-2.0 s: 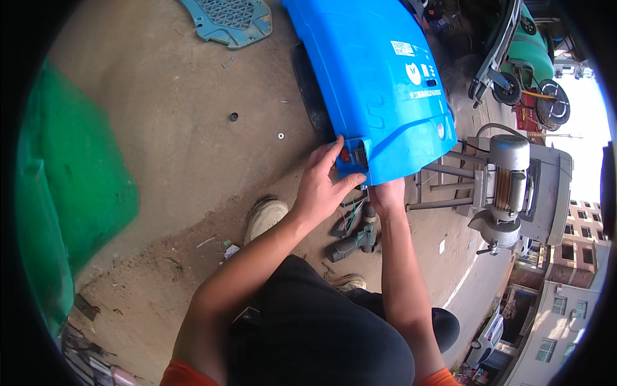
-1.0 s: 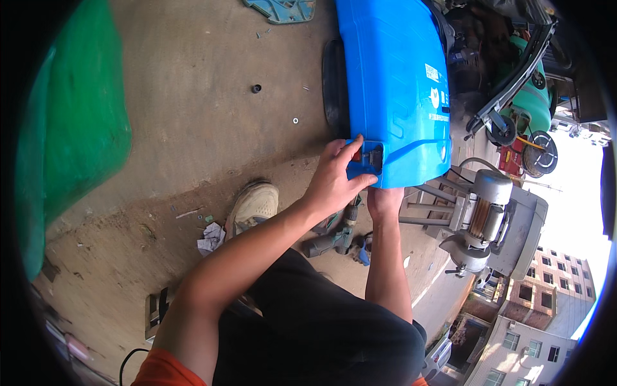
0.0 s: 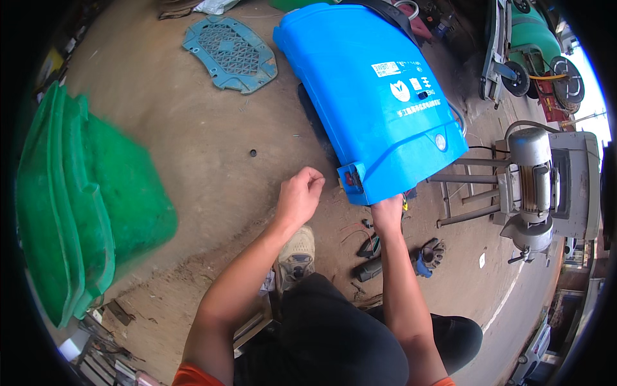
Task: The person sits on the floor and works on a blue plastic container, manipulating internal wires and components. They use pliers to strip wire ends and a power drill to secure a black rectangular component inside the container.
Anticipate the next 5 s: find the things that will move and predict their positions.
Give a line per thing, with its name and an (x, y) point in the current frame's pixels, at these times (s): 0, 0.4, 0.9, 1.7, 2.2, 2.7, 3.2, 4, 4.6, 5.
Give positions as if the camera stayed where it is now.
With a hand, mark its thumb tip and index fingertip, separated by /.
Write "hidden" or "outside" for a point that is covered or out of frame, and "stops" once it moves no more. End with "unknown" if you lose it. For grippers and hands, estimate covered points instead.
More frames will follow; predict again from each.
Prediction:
small silver ring nut: (329, 173) (342, 177) hidden hidden hidden hidden hidden hidden hidden hidden
left hand: (320, 180)/(318, 178) (340, 175)/(340, 173) (328, 174)/(329, 172) (322, 174)/(323, 168) (327, 175)/(329, 168) (326, 176)/(327, 168) (319, 170)/(319, 165) (313, 168)/(311, 161) stops
right hand: (371, 185)/(371, 183) (366, 183)/(363, 181) (352, 176)/(351, 178) (347, 174)/(345, 173) (348, 176)/(346, 178) (350, 175)/(348, 175) (347, 171)/(343, 173) (344, 171)/(342, 169) stops

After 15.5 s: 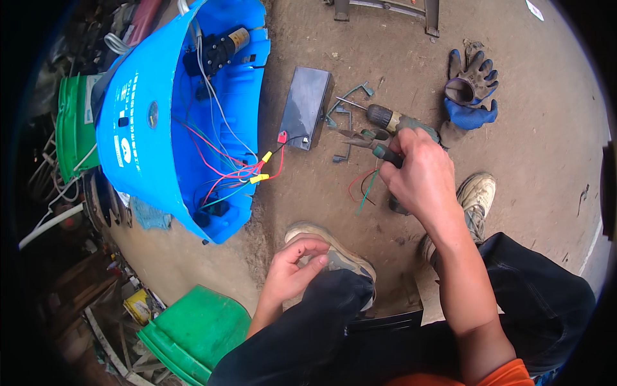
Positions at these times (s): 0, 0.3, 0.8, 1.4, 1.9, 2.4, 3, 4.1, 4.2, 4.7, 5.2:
needle-nose pliers with green and black handles: (380, 150) (294, 231) (220, 280) (239, 262) (242, 247) (235, 253) (228, 256) (221, 256) (222, 253) stops
left hand: (323, 260)/(323, 249) (318, 303)/(305, 253) (259, 289)/(249, 283) (273, 271)/(270, 265) (273, 255)/(266, 244) (262, 262)/(265, 246) (252, 262)/(259, 249) (240, 259)/(245, 246) (239, 255)/(247, 243) (240, 254)/(248, 244) (244, 251)/(239, 244)
right hand: (392, 163)/(400, 151) (314, 256)/(333, 243) (247, 218)/(258, 190) (254, 209)/(243, 179) (240, 210)/(231, 191) (237, 212)/(229, 193) (235, 213)/(225, 197) (235, 213)/(227, 196) stops

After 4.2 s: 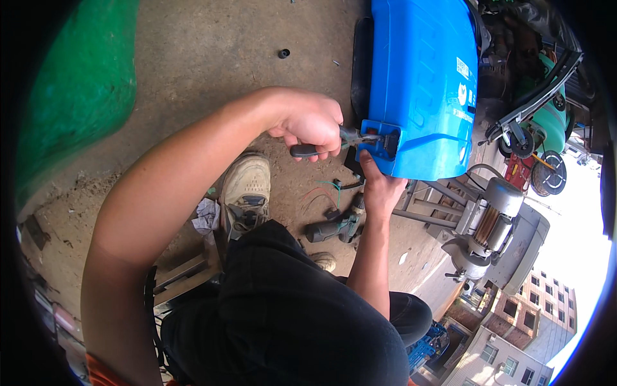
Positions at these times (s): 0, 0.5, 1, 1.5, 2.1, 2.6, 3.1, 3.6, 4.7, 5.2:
needle-nose pliers with green and black handles: (344, 140) (346, 138) (344, 133) (340, 142) (346, 143) (346, 141) (349, 142) (335, 150) (352, 142) (338, 144)
left hand: (329, 154)/(330, 155) (318, 148)/(320, 151) (312, 146)/(316, 136) (310, 161)/(322, 160) (324, 160)/(329, 161) (330, 159)/(334, 160) (321, 153)/(322, 148) (304, 164)/(313, 163) (329, 155)/(321, 158) (305, 165)/(307, 161)

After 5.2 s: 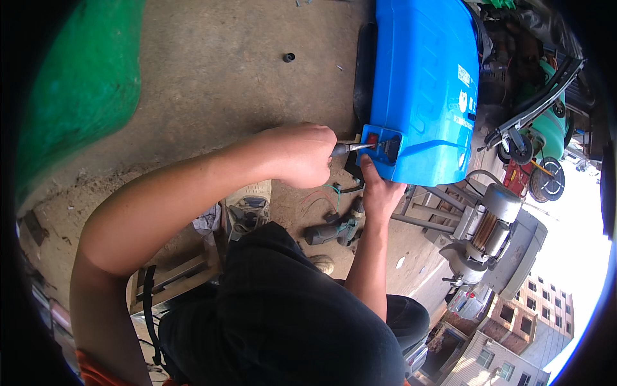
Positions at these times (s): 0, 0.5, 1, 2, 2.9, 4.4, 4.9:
needle-nose pliers with green and black handles: (340, 149) (351, 149) (350, 146) (348, 154) (350, 150) (357, 147) (350, 154)
left hand: (307, 168)/(309, 165) (326, 165)/(331, 167) (349, 153)/(342, 158) (355, 168)/(334, 177) (360, 145)/(343, 158) (330, 162)/(325, 148) (358, 160)/(338, 172)

